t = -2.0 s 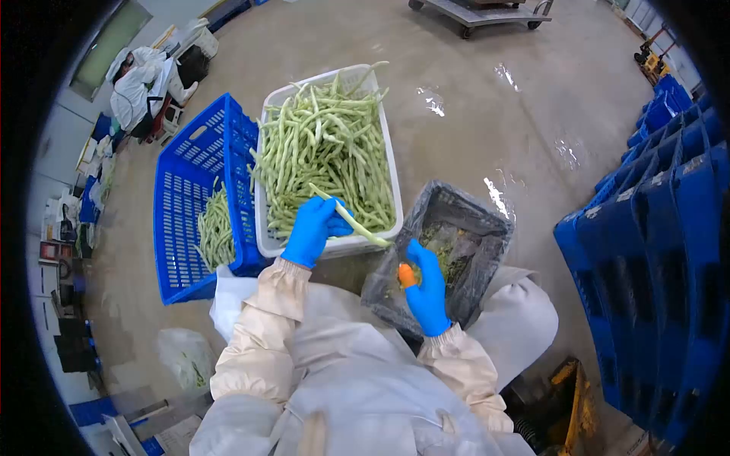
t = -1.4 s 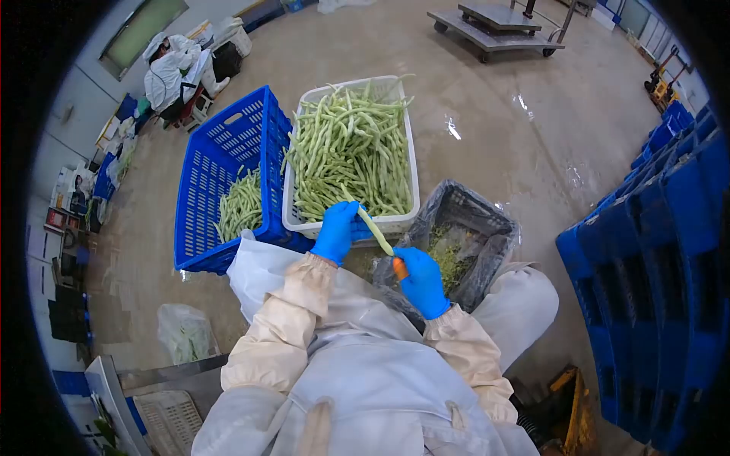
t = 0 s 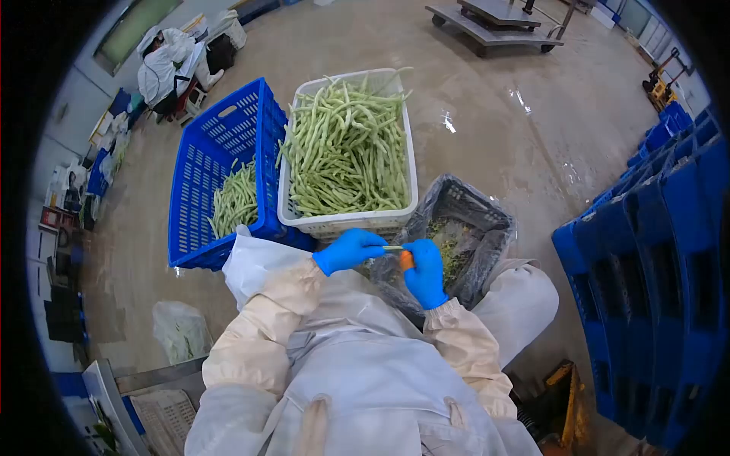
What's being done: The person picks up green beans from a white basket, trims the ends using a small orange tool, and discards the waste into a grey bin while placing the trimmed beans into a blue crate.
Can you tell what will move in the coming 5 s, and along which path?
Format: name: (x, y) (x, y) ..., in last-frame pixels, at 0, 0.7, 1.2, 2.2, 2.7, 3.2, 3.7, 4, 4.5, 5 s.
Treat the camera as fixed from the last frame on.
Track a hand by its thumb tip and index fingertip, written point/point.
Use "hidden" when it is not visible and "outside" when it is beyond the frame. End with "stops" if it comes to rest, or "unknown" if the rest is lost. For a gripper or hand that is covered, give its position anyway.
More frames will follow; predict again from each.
small orange trimming tool: (406, 260) (433, 251) (426, 245) (423, 254) (488, 246) (410, 262) (415, 260) (417, 257) (440, 254) (436, 257)
green bean: hidden hidden (391, 183) (393, 234) (370, 219) (368, 219) (382, 222) (382, 239) (277, 215) hidden
left hand: (383, 254)/(384, 250) (315, 163)/(318, 159) (379, 184)/(385, 180) (378, 238)/(386, 228) (349, 201)/(360, 192) (350, 192)/(359, 182) (366, 208)/(367, 202) (379, 229)/(388, 223) (275, 210)/(279, 209) (276, 179)/(278, 173)
right hand: (403, 259)/(402, 249) (434, 251)/(437, 244) (424, 246)/(425, 235) (418, 248)/(412, 247) (486, 239)/(479, 238) (408, 259)/(408, 242) (415, 258)/(417, 246) (413, 257)/(412, 250) (445, 251)/(452, 253) (441, 257)/(449, 253)

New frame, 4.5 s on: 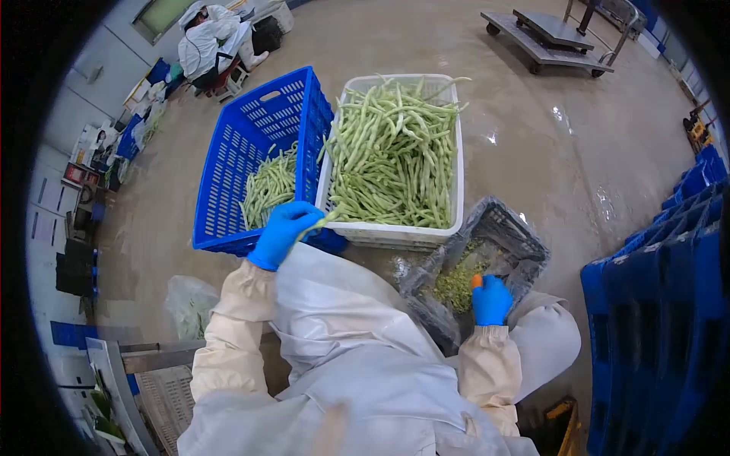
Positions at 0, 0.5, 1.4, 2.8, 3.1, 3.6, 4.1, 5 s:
small orange trimming tool: (477, 282) (472, 284) (469, 269) (462, 291) (427, 302) (409, 300) (484, 294) (467, 272)
green bean: hidden hidden (428, 214) (449, 247) (450, 252) (431, 241) hidden hidden
left hand: (316, 218)/(321, 217) (320, 183)/(322, 176) (421, 217)/(424, 209) (447, 229)/(455, 220) (454, 255)/(459, 245) (426, 250)/(422, 246) (293, 171)/(293, 158) (432, 198)/(436, 198)
right hand: (482, 280)/(488, 282) (477, 285)/(485, 282) (468, 266)/(474, 255) (459, 285)/(449, 283) (430, 297)/(433, 294) (409, 296)/(408, 292) (484, 289)/(489, 292) (468, 269)/(472, 257)

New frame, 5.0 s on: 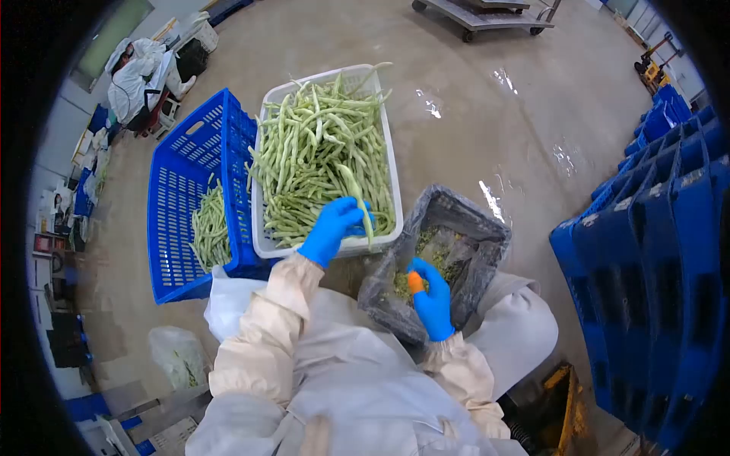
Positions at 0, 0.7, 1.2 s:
small orange trimming tool: (415, 282) (424, 310) (456, 301)
green bean: (359, 202) (386, 297) (426, 290)
left hand: (360, 210)/(366, 208) (367, 300)/(374, 284) (409, 301)/(414, 292)
right hand: (414, 278)/(417, 264) (420, 307)/(409, 298) (447, 294)/(441, 298)

